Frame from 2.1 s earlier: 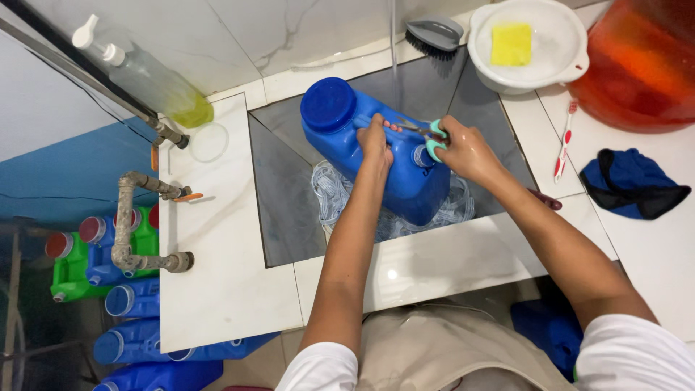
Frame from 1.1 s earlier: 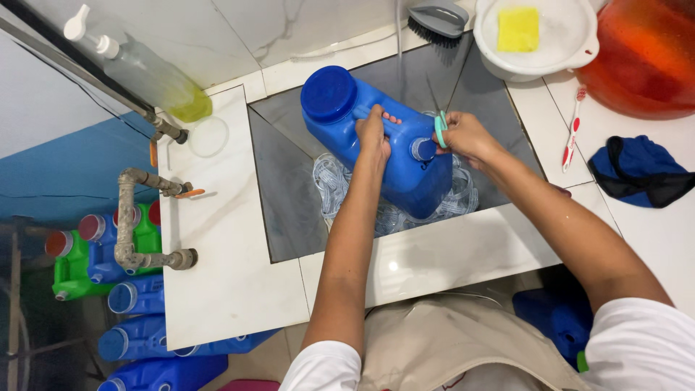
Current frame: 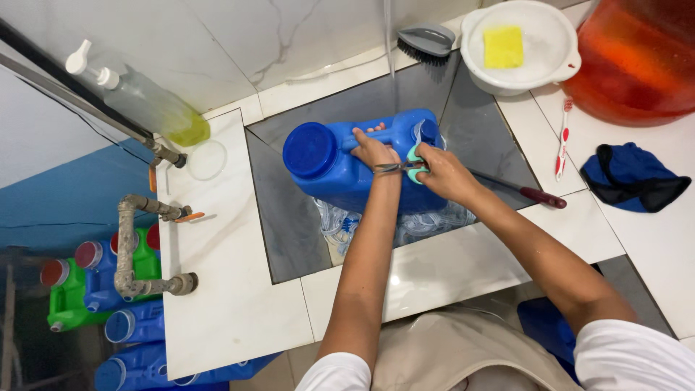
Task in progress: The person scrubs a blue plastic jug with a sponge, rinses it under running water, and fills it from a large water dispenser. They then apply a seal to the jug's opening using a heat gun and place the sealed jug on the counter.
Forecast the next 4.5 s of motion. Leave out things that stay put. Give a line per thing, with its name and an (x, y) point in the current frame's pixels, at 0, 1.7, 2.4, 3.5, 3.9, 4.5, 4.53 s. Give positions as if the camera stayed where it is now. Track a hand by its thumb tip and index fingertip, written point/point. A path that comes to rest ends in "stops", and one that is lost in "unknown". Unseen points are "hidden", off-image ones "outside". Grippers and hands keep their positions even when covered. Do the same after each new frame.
blue plastic jug with plain cap: (364, 168) (360, 173) (356, 172) (360, 163) (373, 153) (364, 159) (364, 159)
small blue spout cap: (428, 131) hidden (399, 117) (370, 87) (381, 101) (385, 93) (385, 93)
left hand: (349, 123)/(356, 128) (334, 123)/(343, 138) (327, 128)/(338, 131) (346, 115)/(346, 118) (372, 92)/(367, 92) (360, 100)/(352, 102) (358, 98)/(352, 101)

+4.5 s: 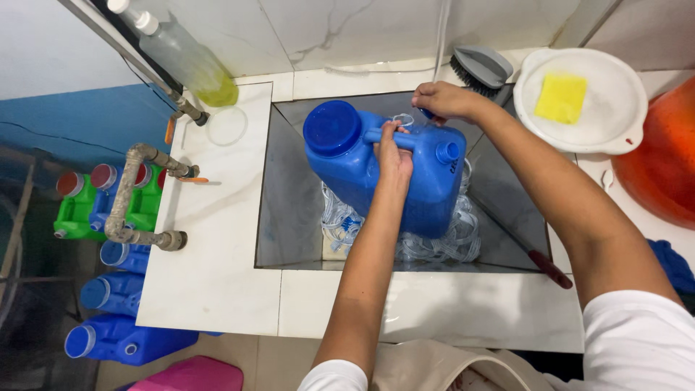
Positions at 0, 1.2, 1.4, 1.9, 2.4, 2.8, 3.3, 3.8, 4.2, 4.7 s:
small blue spout cap: (428, 112) (442, 145) (436, 149) (448, 146) (455, 151) (462, 154) (471, 163) (452, 165) (436, 166) (416, 167)
left hand: (398, 110)/(391, 110) (382, 113)/(384, 119) (386, 114)/(387, 120) (389, 124)/(391, 128) (383, 128)/(387, 134) (395, 120)/(397, 127) (402, 123)/(404, 129) (405, 133)/(406, 138) (389, 125)/(392, 129) (390, 124)/(400, 125)
right hand: (404, 97)/(409, 107) (450, 160)/(437, 139) (457, 165)/(434, 150) (446, 145)/(465, 148) (436, 144)/(450, 142) (442, 185)/(444, 168) (453, 186)/(451, 166) (454, 156)/(459, 146) (446, 133)/(454, 137) (439, 169)/(444, 146)

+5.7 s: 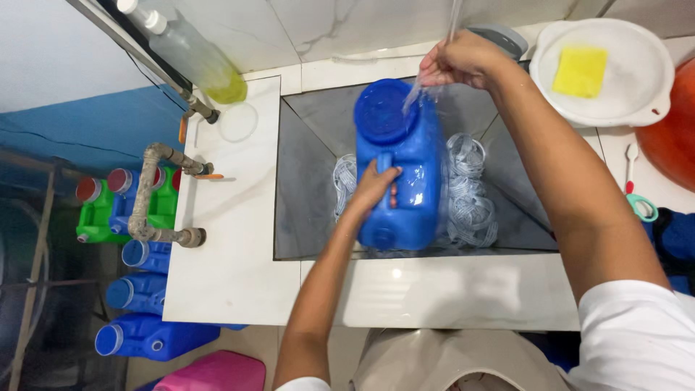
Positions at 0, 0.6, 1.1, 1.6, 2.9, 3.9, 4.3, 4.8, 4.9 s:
blue plastic jug with plain cap: (399, 179) (440, 160) (430, 170) (456, 175) (404, 193) (452, 184) (475, 217) (539, 287) (539, 287)
large plain blue screw cap: (386, 110) (386, 110) (488, 139) (526, 136) (413, 86) (529, 148) (570, 224) stops
left hand: (396, 167)/(391, 163) (437, 124)/(421, 111) (426, 145)/(421, 139) (451, 148)/(449, 147) (365, 198)/(363, 191) (441, 165)/(428, 153) (469, 206)/(460, 184) outside outside
right hand: (436, 62)/(423, 68) (426, 36)/(425, 46) (454, 151)/(460, 123) (480, 149)/(481, 139) (420, 98)/(422, 85) (545, 115)/(555, 111) (574, 199)/(603, 178) outside outside

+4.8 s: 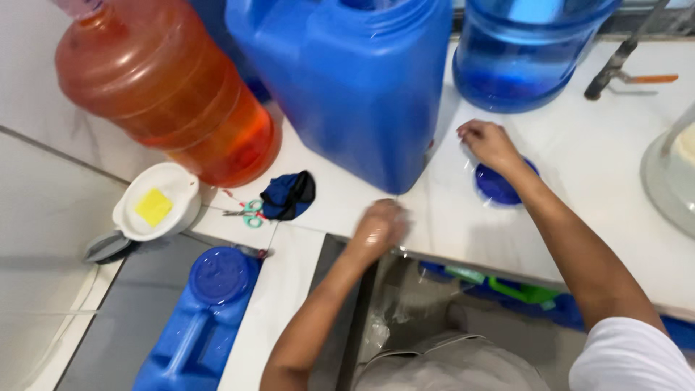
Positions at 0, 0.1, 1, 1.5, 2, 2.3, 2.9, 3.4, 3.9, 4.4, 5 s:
purple-blue lid with handwriting: (504, 182) (504, 182) (310, 163) (322, 148) (258, 18) outside outside outside outside outside outside
left hand: (402, 223)/(398, 217) (453, 223)/(456, 205) (298, 175)/(298, 166) (307, 137)/(300, 146) (218, 41)/(246, 14) outside outside outside outside outside outside
right hand: (458, 133)/(454, 131) (463, 103)/(461, 99) (402, 86)/(414, 60) (388, 73)/(386, 66) (378, 78)/(373, 60) (378, 84)/(372, 55) (402, 90)/(398, 59) (394, 96)/(396, 64) (385, 82)/(385, 78) (394, 88)/(392, 74) (412, 93)/(419, 71)

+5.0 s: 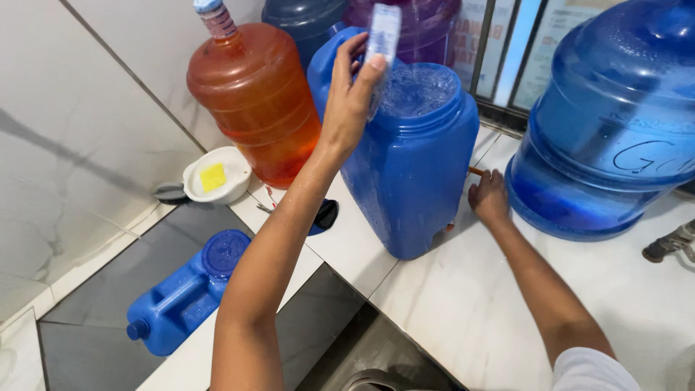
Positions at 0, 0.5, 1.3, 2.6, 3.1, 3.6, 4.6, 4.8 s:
purple-blue lid with handwriting: (380, 56) (407, 87) (416, 90) (411, 92) (409, 100) (410, 103) (299, 133) (299, 133)
blue plastic jug with spigot: (407, 152) (407, 152) (407, 152) (407, 152) (407, 152) (407, 152) (397, 156) (347, 152)
left hand: (380, 66)/(369, 36) (443, 102)/(424, 73) (378, 82)/(358, 61) (396, 83)/(371, 59) (382, 86)/(386, 74) (398, 92)/(399, 86) (399, 172)/(340, 119) (286, 173)/(287, 131)
right hand: (470, 174)/(486, 157) (439, 70)/(411, 61) (450, 37)/(434, 51) (462, 77)/(459, 64) (468, 97)/(471, 98) (473, 83)/(470, 85) (468, 149)/(448, 145) (413, 190)/(417, 175)

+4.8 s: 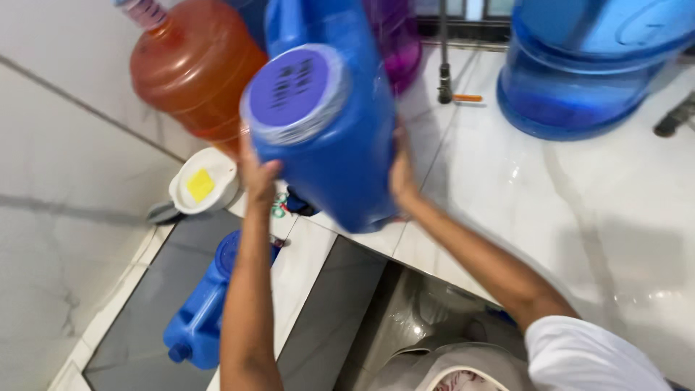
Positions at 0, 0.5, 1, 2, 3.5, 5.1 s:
blue plastic jug with spigot: (326, 114) (319, 124) (321, 119) (422, 104) (414, 114) (414, 114)
left hand: (269, 154)/(256, 111) (261, 166)/(277, 161) (295, 147)/(309, 147) (307, 84)/(328, 78) (629, 212)/(633, 195) outside
right hand: (404, 136)/(404, 119) (378, 220)/(381, 198) (379, 151)/(377, 124) (531, 125)/(556, 86) outside outside

